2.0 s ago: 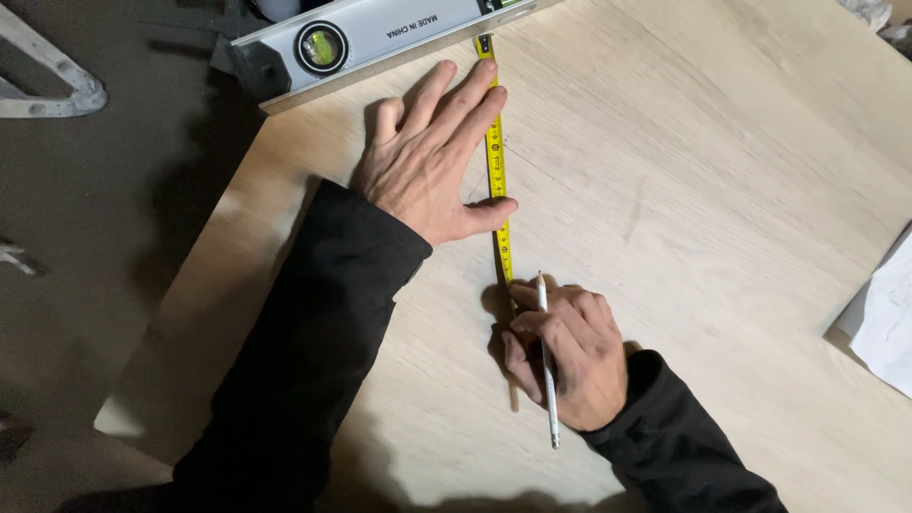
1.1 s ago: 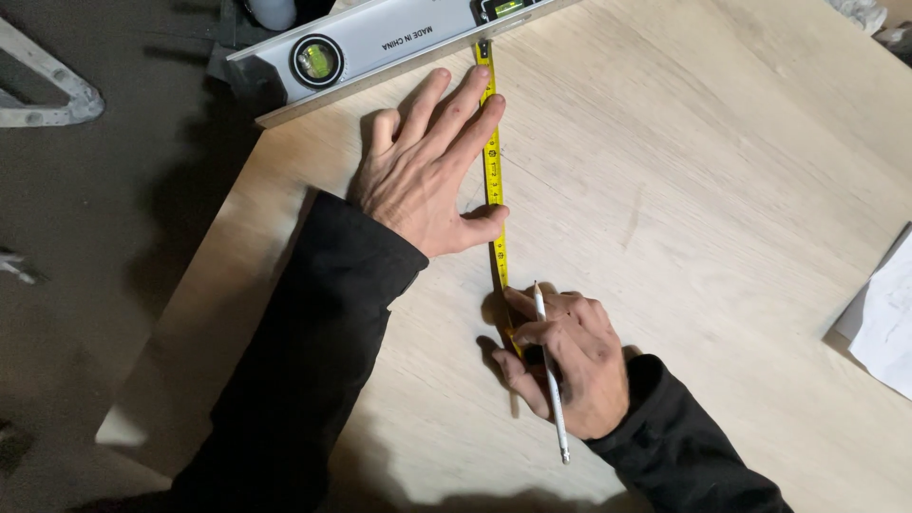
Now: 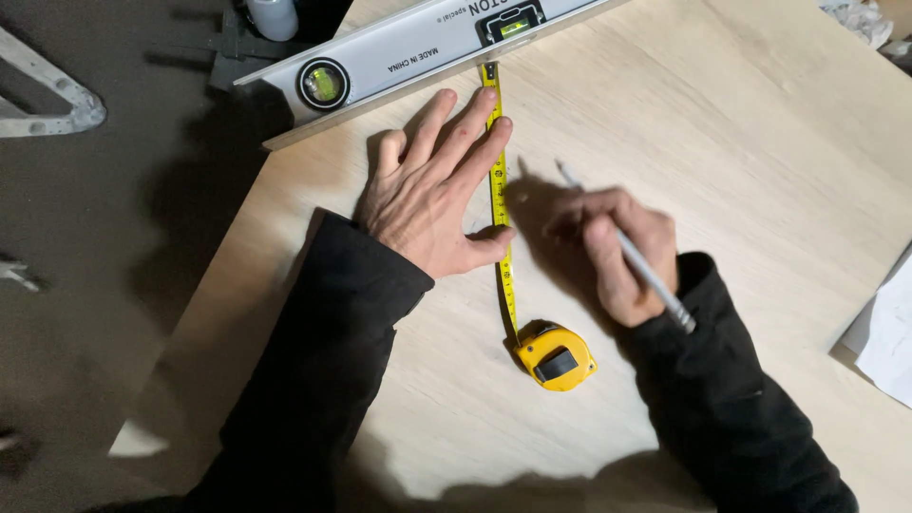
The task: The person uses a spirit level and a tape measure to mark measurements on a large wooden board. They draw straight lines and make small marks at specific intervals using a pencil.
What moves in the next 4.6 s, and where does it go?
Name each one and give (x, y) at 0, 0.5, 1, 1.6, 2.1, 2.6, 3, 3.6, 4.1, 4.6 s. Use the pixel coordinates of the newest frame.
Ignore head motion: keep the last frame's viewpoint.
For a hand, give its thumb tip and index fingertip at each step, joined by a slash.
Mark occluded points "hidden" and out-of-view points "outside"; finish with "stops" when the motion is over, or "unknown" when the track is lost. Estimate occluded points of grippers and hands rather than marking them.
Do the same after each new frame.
white pencil: (626, 247) (574, 380) (642, 314) (632, 290) (627, 295) (625, 296) (619, 299) stops
right hand: (596, 220)/(571, 212) (519, 415)/(536, 349) (582, 288)/(568, 266) (565, 289)/(561, 279) (564, 291)/(564, 283) (563, 289)/(563, 281) (559, 292)/(555, 284) stops

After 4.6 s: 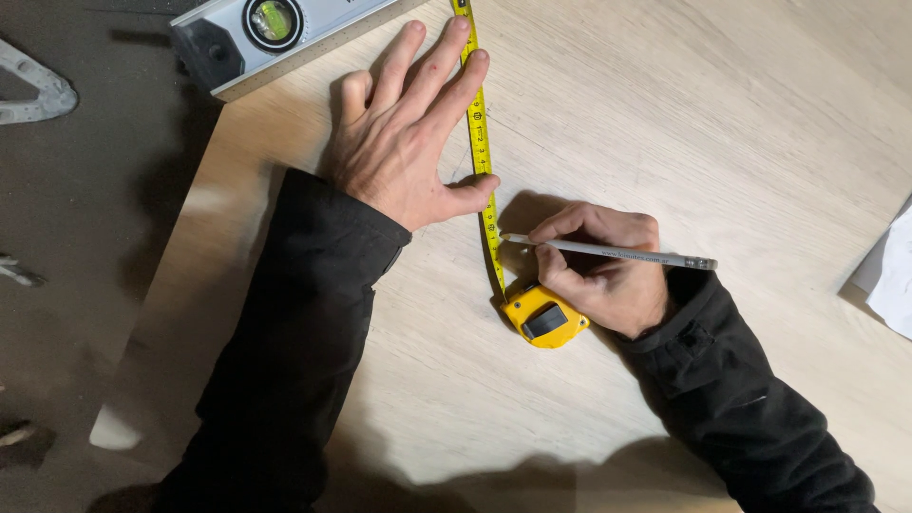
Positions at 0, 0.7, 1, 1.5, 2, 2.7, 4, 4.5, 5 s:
silver spirit level: (305, 21) (305, 21) (305, 21) (305, 21) (305, 21) (305, 21) (392, 206) (455, 226) (476, 201)
yellow tape measure: (546, 316) (546, 316) (546, 316) (546, 316) (546, 316) (535, 336) (619, 425) (618, 436) (635, 450)
white pencil: (608, 251) (606, 253) (607, 253) (608, 252) (609, 252) (553, 355) (618, 468) (622, 484) (620, 331)
left hand: (486, 182)/(479, 56) (486, 182)/(479, 56) (486, 183)/(478, 57) (486, 182)/(479, 55) (487, 183)/(477, 56) (488, 169)/(470, 56) (370, 389)/(341, 336) (411, 323)/(413, 215) (452, 247)/(503, 136)
right hand: (542, 248)/(540, 239) (543, 249)/(539, 239) (541, 251)/(539, 242) (540, 250)/(540, 239) (545, 250)/(542, 240) (495, 340)/(531, 329) (595, 422)/(627, 437) (589, 433)/(630, 450) (649, 301)/(635, 253)

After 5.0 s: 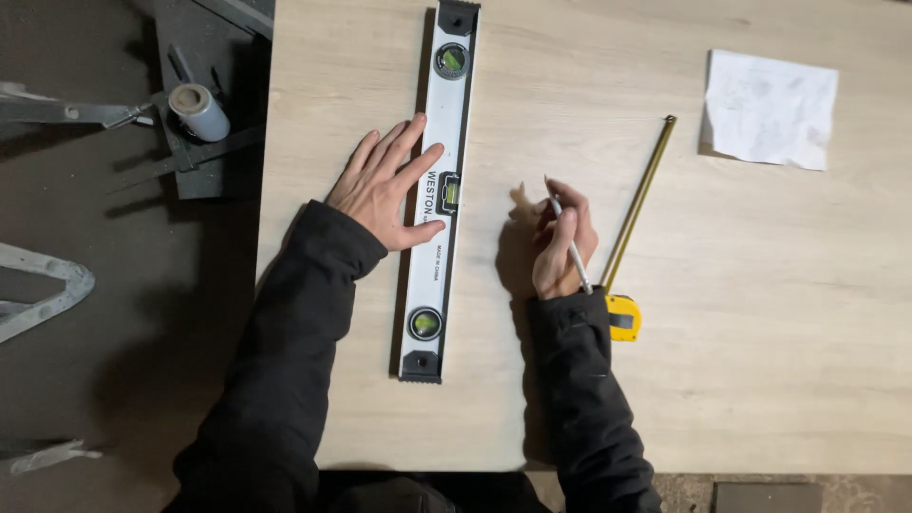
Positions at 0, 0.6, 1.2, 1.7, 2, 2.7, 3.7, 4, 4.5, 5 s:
white pencil: (567, 235) (562, 218) (563, 218) (562, 220) (563, 221) (521, 194) (513, 182) stops
right hand: (573, 206)/(554, 183) (538, 194)/(531, 188) (537, 194)/(538, 191) (536, 197)/(539, 193) (534, 197)/(538, 194) (500, 178)/(505, 172) (491, 170)/(492, 161) (499, 168)/(502, 161) (495, 172)/(500, 165) (492, 174)/(496, 164)

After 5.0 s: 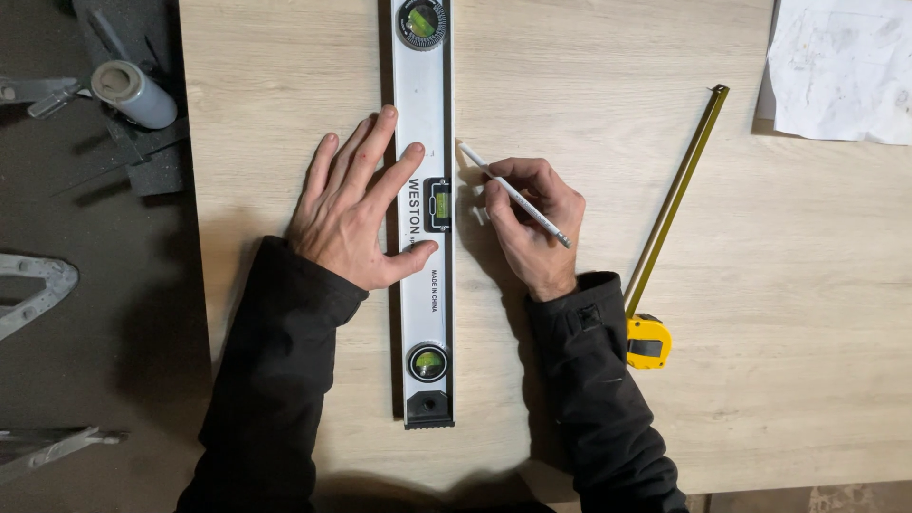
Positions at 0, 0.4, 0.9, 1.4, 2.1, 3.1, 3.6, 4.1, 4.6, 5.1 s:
silver spirit level: (425, 205) (425, 205) (425, 205) (427, 205) (427, 205) (426, 204) (426, 206) (427, 206) (426, 205) (330, 177)
white pencil: (514, 194) (513, 195) (530, 188) (563, 184) (555, 187) (524, 187) (523, 187) (527, 187) (528, 188) (540, 184)
left hand: (427, 251)/(416, 147) (428, 249)/(417, 146) (429, 251)/(416, 150) (429, 249)/(416, 147) (430, 250)/(416, 148) (429, 251)/(417, 146) (430, 250)/(416, 147) (429, 253)/(417, 147) (430, 251)/(416, 147) (341, 194)/(291, 151)
right hand: (490, 184)/(493, 171) (489, 183)/(490, 170) (501, 182)/(502, 175) (548, 169)/(546, 164) (538, 172)/(538, 168) (505, 178)/(502, 168) (503, 179)/(500, 169) (512, 178)/(506, 172) (511, 177)/(507, 171) (523, 173)/(521, 167)

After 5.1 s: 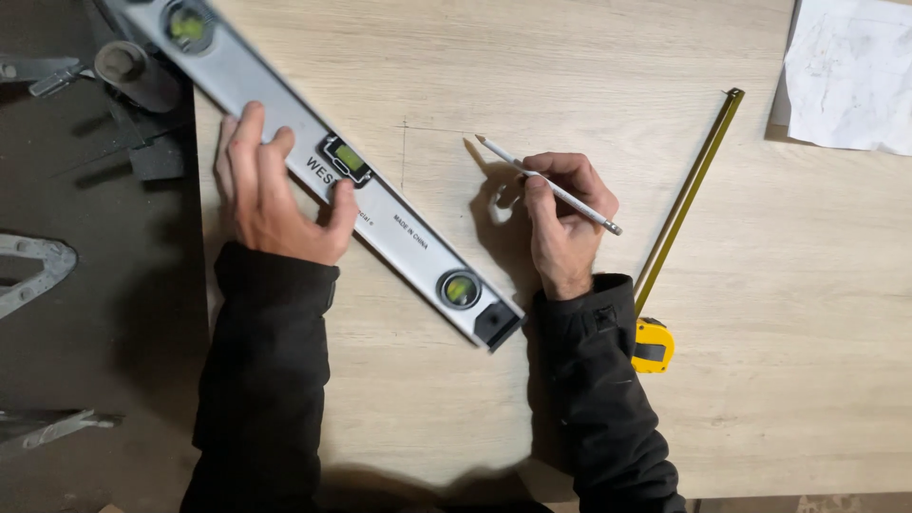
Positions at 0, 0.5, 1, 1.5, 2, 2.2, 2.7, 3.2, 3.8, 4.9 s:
silver spirit level: (336, 170) (345, 203) (339, 207) (320, 256) (318, 286) (376, 298) (417, 243) (427, 254) (426, 253) (436, 245)
yellow tape measure: (651, 346) (651, 346) (651, 346) (651, 346) (664, 319) (718, 312) stops
white pencil: (549, 184) (554, 185) (551, 186) (603, 365) (691, 332) (549, 373) (570, 261) (570, 250) (587, 217) (500, 127)
left hand: (347, 187)/(298, 141) (323, 210)/(329, 146) (305, 210)/(325, 141) (295, 262)/(314, 218) (302, 286)/(299, 249) (414, 290)/(345, 247) (388, 267)/(324, 205) (403, 286)/(329, 210) (419, 276)/(395, 249) (439, 274)/(406, 238)
right hand: (532, 172)/(530, 166) (539, 173)/(536, 165) (536, 178)/(533, 169) (605, 334)/(613, 316) (642, 338)/(671, 318) (503, 386)/(540, 346) (527, 289)/(546, 257) (518, 292)/(551, 238) (594, 248)/(570, 193) (504, 162)/(483, 155)

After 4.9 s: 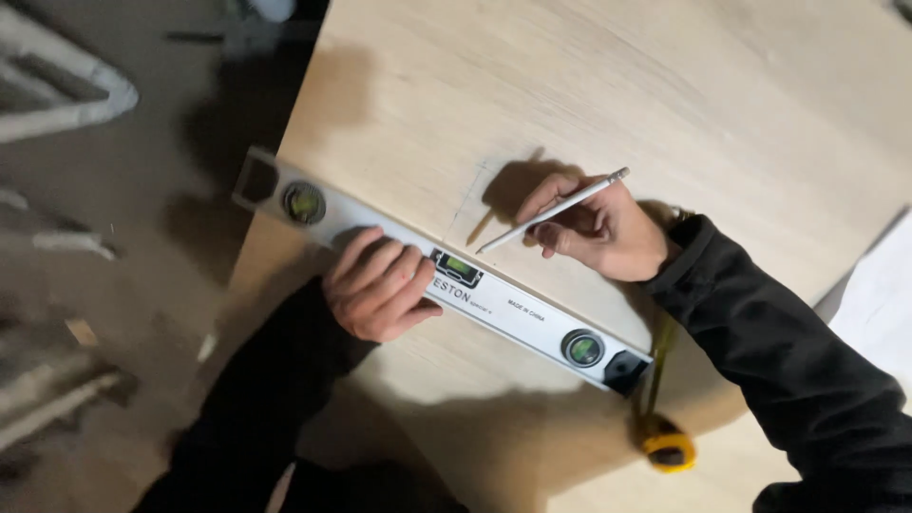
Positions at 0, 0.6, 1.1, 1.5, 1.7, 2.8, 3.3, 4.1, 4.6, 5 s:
silver spirit level: (449, 279) (453, 275) (452, 266) (442, 262) stops
white pencil: (553, 209) (533, 206) (524, 208) (515, 216) (512, 219) (512, 208) (600, 93) (542, 169) (514, 216) (512, 218)
left hand: (440, 304)/(426, 263) (509, 300)/(420, 252) (507, 286)/(428, 246) (492, 275)/(422, 243) (489, 277)/(426, 247) stops
right hand: (542, 242)/(526, 225) (519, 223)/(509, 210) (517, 226)/(505, 223) (505, 230)/(494, 227) (499, 231)/(492, 230) (503, 224)/(493, 223) (602, 78)/(584, 94) (535, 169)/(530, 174) (509, 225)/(498, 227) (507, 229)/(492, 229)

